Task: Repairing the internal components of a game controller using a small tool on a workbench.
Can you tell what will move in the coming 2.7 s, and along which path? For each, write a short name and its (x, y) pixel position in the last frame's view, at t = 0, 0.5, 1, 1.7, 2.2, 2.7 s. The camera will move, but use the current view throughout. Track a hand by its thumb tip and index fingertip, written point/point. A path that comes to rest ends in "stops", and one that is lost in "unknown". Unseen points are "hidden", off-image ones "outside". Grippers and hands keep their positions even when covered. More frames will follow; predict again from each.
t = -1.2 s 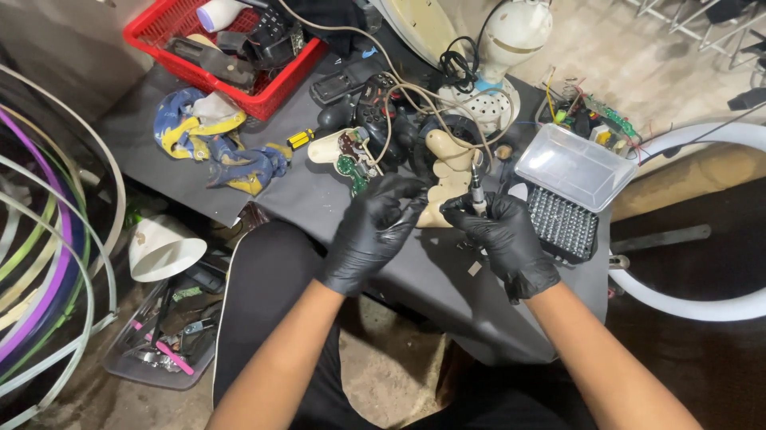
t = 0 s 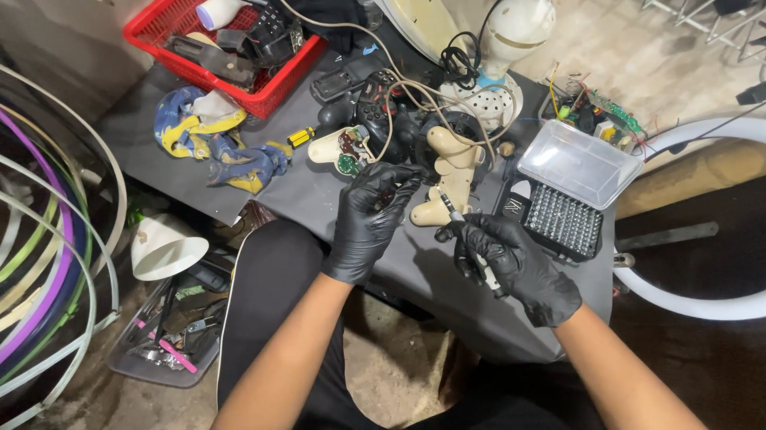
silver precision screwdriver: (469, 240) (464, 247) (466, 247) (466, 247) (474, 233) (475, 222)
left hand: (421, 175)/(422, 169) (424, 181)/(425, 171) (427, 184)/(428, 176) (423, 183)/(427, 174) (427, 184)/(428, 175) (431, 193)/(431, 185)
right hand: (454, 225)/(447, 239) (448, 224)/(446, 256) (453, 222)/(448, 250) (460, 223)/(452, 252) (460, 222)/(455, 220) (449, 215)/(451, 205)

